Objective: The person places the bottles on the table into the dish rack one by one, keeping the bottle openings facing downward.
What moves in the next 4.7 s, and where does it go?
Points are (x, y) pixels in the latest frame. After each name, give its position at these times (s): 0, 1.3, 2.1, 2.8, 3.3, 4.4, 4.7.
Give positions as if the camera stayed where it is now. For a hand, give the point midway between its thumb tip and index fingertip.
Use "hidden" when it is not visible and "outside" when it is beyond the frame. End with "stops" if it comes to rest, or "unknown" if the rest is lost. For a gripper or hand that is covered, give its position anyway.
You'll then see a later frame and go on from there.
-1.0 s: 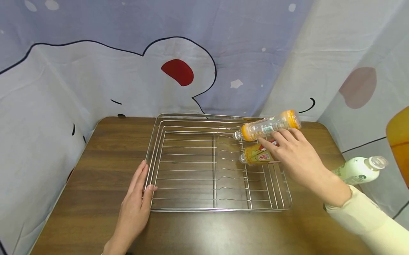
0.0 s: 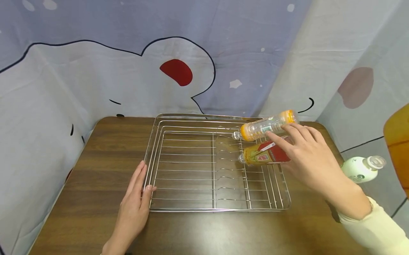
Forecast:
pale green plastic bottle: (353, 170) (353, 170) (353, 170) (346, 173) (346, 173) (349, 178) (347, 179)
right hand: (272, 150) (342, 172) (346, 183) (332, 175) (326, 173) (323, 179) (320, 181)

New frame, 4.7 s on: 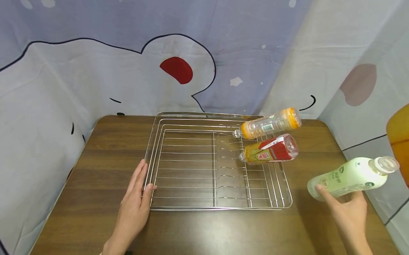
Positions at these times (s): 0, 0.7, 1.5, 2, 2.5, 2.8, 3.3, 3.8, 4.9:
pale green plastic bottle: (350, 178) (354, 171) (311, 172) (298, 172) (294, 176) (293, 177) (291, 178) (287, 178) (284, 179)
left hand: (149, 172) (149, 171) (149, 171) (150, 172) (151, 173) (153, 175) (156, 182) stops
right hand: (321, 179) (335, 179) (315, 177) (310, 173) (308, 175) (309, 179) (308, 180) (304, 176) (298, 174)

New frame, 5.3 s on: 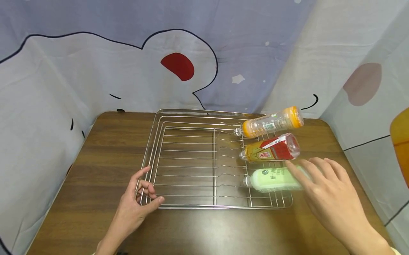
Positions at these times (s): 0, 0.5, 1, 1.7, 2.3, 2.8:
right hand: (295, 173) (295, 172) (292, 172) (291, 173) (295, 178) (307, 182)

